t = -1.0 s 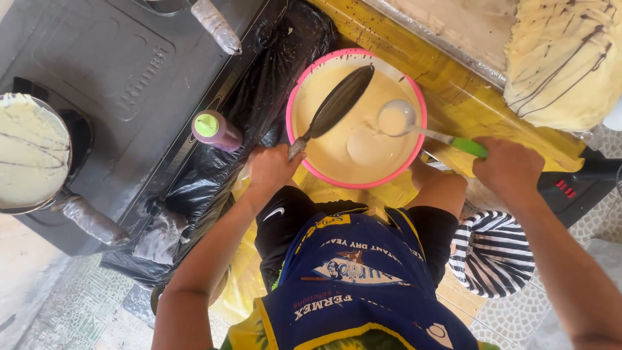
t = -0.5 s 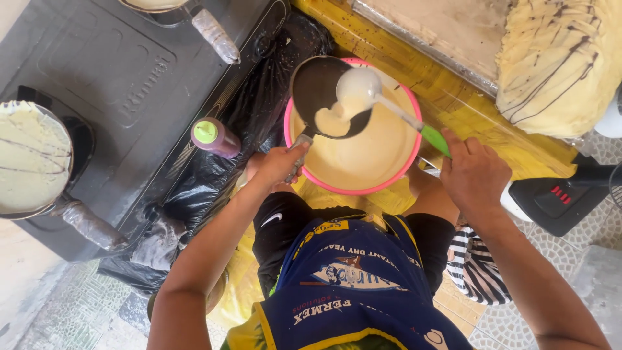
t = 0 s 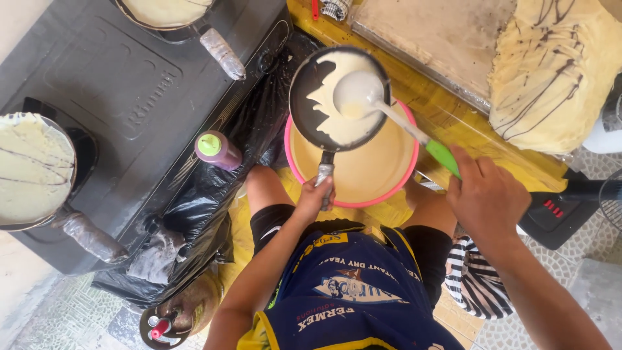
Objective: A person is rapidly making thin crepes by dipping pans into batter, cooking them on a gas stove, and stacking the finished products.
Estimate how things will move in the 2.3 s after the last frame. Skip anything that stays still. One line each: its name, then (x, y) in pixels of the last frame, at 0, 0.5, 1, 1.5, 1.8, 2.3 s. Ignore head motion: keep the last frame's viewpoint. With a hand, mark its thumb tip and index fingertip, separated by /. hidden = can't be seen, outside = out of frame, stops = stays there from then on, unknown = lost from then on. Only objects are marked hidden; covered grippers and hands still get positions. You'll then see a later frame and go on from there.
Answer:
small black frying pan: (339, 100) (371, 137) (384, 131) (346, 126) (363, 126) (355, 133)
ladle with green handle: (396, 118) (406, 138) (437, 130) (417, 161) (393, 182) (381, 190)
left hand: (332, 178)/(330, 189) (346, 166)/(337, 185) (345, 194)/(336, 203) (304, 179)/(286, 178) (307, 174)/(285, 177) (311, 161)/(290, 174)
right hand: (468, 168)/(454, 146) (452, 184)/(452, 160) (480, 194)/(482, 164) (445, 197)/(449, 181) (422, 201)/(416, 188) (398, 208)/(397, 193)

